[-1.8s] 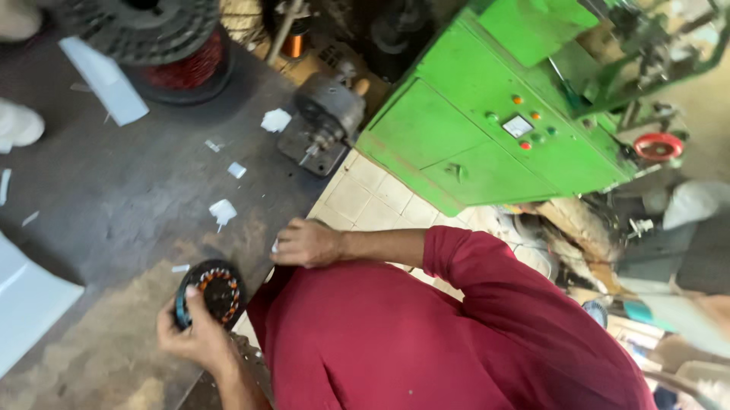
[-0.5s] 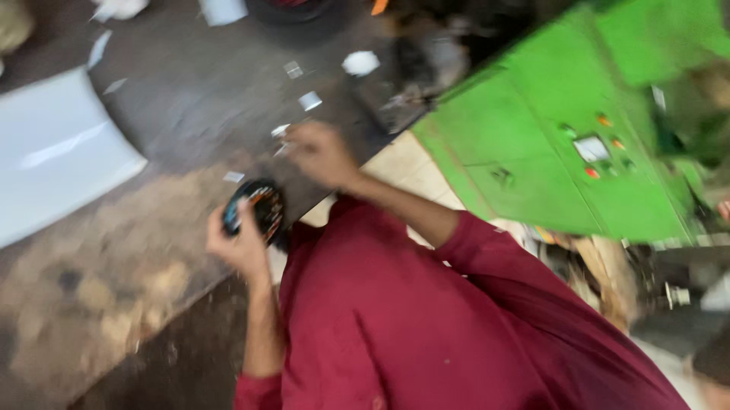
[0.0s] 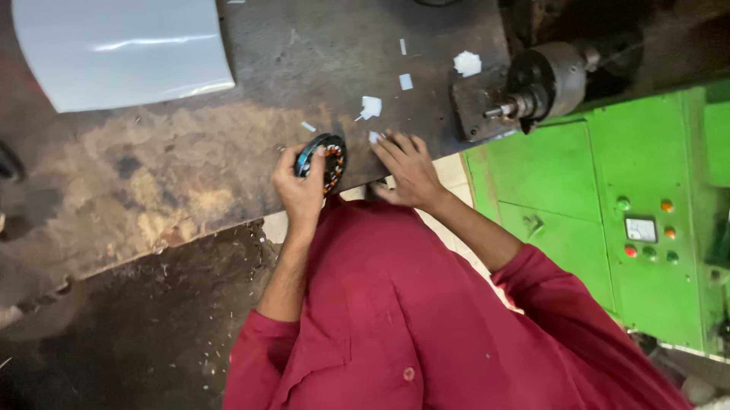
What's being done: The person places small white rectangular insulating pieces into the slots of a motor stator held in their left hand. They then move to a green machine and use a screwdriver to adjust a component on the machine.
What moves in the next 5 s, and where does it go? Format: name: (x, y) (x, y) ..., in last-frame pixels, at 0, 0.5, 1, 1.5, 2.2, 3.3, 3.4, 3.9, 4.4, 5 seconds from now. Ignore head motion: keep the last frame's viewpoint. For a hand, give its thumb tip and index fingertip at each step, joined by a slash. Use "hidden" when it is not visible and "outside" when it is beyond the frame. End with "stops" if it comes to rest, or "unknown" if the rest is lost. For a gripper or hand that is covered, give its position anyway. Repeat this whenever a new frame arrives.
small white insulating piece: (374, 138) (369, 151) (321, 146) hidden hidden hidden hidden hidden hidden hidden
small white insulating piece: hidden hidden hidden (377, 126) (341, 143) hidden hidden hidden hidden hidden
small white insulating piece: hidden hidden hidden hidden hidden hidden (393, 159) (317, 149) hidden hidden
small white insulating piece: hidden hidden hidden hidden hidden hidden hidden hidden (374, 103) (375, 148)
left hand: (318, 149)/(312, 147) (332, 156)/(305, 129) (320, 153)/(306, 139) (317, 151)/(311, 151) (327, 157)/(311, 144) (318, 147)/(310, 147) (326, 151)/(309, 138) (321, 155)/(308, 145) (315, 150)/(308, 149) (331, 162)/(304, 136)
right hand: (379, 183)/(376, 146) (373, 155)/(373, 147) (323, 148)/(324, 147) (381, 174)/(380, 139) (345, 153)/(344, 144) (405, 173)/(393, 167) (398, 162)/(395, 154) (322, 150)/(322, 147) (373, 143)/(373, 111) (381, 152)/(381, 142)

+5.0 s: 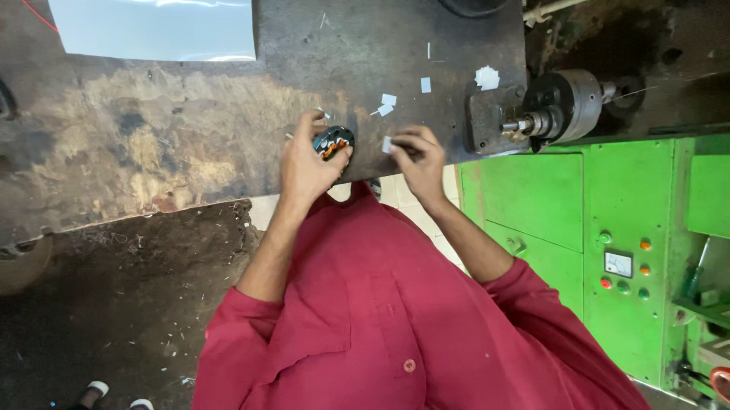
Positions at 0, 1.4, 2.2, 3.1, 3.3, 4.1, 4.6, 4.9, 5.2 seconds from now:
motor stator with copper windings: (333, 145) (331, 149) (322, 149) (331, 156) (324, 151) (317, 154) (322, 150) stops
small white insulating piece: (389, 99) (403, 162) hidden hidden hidden hidden hidden hidden hidden
small white insulating piece: (384, 109) (384, 109) (384, 109) (360, 151) (339, 145) (339, 142) (339, 139) (349, 137) (340, 131)
left hand: (343, 151)/(320, 120) (330, 134)/(322, 134) (336, 147)/(324, 137) (337, 153)/(322, 129) (332, 151)/(316, 138) (327, 153)/(319, 140) (330, 151)/(320, 138) (333, 146)/(322, 136) (333, 145)/(322, 134)
right hand: (392, 149)/(393, 140) (405, 167)/(402, 159) (346, 134)/(343, 129) (362, 160)/(363, 152) (344, 153)/(344, 149) (324, 148)/(327, 142) (334, 144)/(338, 134) (350, 139)/(349, 129) (343, 141)/(344, 130)

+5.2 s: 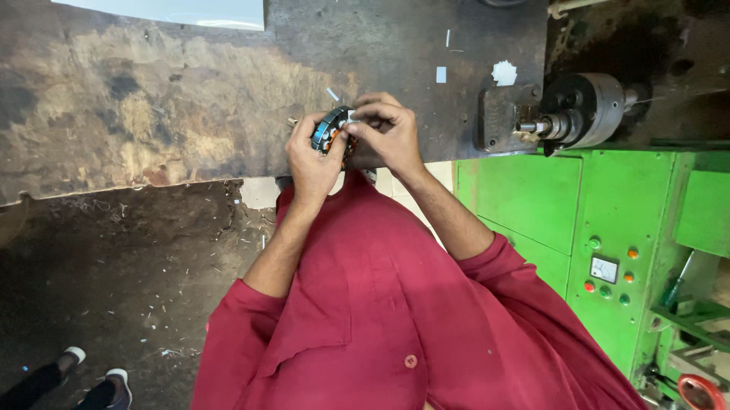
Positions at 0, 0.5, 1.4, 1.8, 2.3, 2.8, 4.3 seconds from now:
motor stator with copper windings: (332, 131) (329, 131) (337, 139) (338, 139) (327, 135) (325, 135) (373, 155)
small white insulating piece: (441, 74) (441, 74) (391, 113) (368, 130) (338, 125) hidden hidden
left hand: (342, 131)/(331, 118) (339, 128)/(330, 118) (334, 126)/(326, 127) (336, 123)/(325, 125) (337, 133)/(325, 120) (334, 133)/(326, 117) (377, 162)/(384, 123)
right hand: (352, 127)/(354, 115) (340, 125)/(340, 122) (434, 163)/(427, 154) (374, 141)/(374, 131) (344, 128)/(343, 127) (336, 129)/(334, 123) (489, 193)/(490, 184)

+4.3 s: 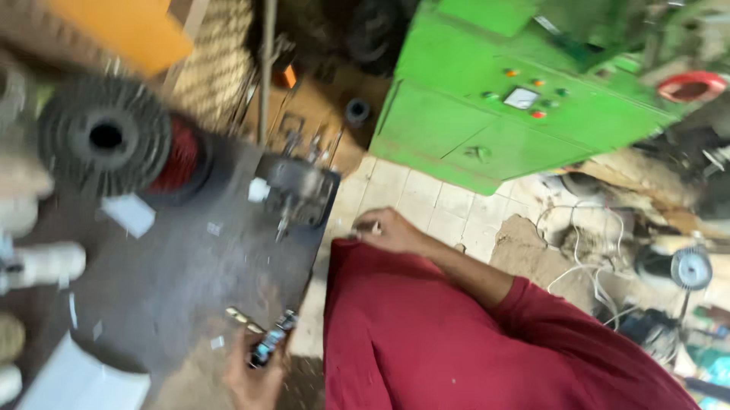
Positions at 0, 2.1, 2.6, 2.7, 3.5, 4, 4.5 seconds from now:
green-handled screwdriver: (567, 43) (567, 43) (567, 43) (567, 43) (567, 43) (552, 30) (565, 59)
right hand: (360, 234)/(354, 227) (710, 71)/outside unknown

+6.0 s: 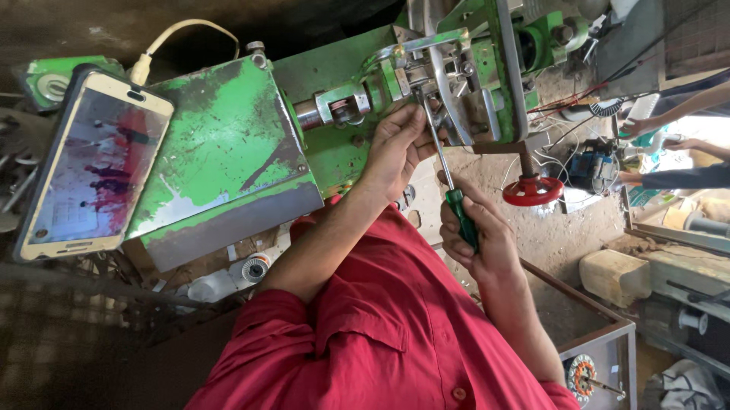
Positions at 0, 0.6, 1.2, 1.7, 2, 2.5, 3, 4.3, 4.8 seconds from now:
green-handled screwdriver: (449, 182) (452, 178) (488, 166) (480, 163) (481, 163) (474, 169) (475, 170) (453, 186) (438, 174)
small metal machine bracket: hidden hidden (420, 88) (415, 90) (415, 91) (410, 89) (413, 91) (391, 131) (353, 124)
left hand: (417, 112)/(432, 108) (421, 115)/(434, 115) (426, 103)/(440, 100) (422, 99)/(435, 103) (420, 100)/(434, 105) (418, 100)/(432, 103) (419, 99)/(434, 103) (390, 148)/(396, 150) (359, 138)/(351, 130)
right hand: (467, 199)/(445, 174) (465, 199)/(454, 167) (495, 180)/(511, 175) (497, 201)/(515, 193) (502, 203)/(515, 200) (491, 211)/(509, 210) (490, 210)/(515, 210) (485, 211)/(504, 198) (462, 196)/(469, 180)

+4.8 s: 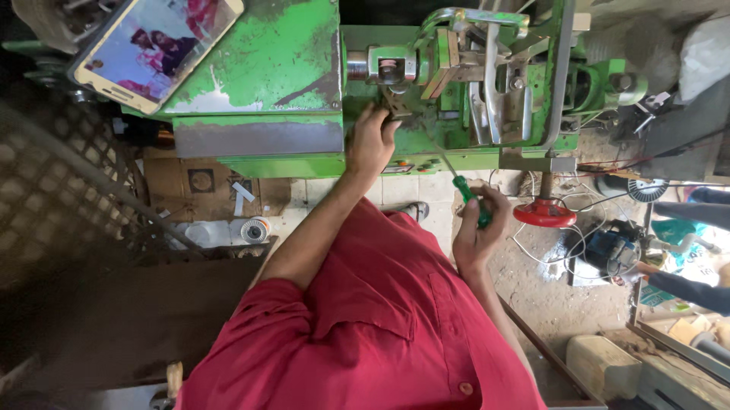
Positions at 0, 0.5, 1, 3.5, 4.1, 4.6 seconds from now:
green-handled screwdriver: (459, 178) (494, 215) (579, 229) outside outside outside
left hand: (396, 120)/(391, 110) (387, 127)/(387, 118) (529, 86)/outside (499, 11)/(488, 8) (503, 7)/(493, 4) (508, 0)/outside
right hand: (474, 202)/(486, 188) (533, 237)/(548, 224) (633, 239)/(665, 231) outside outside outside

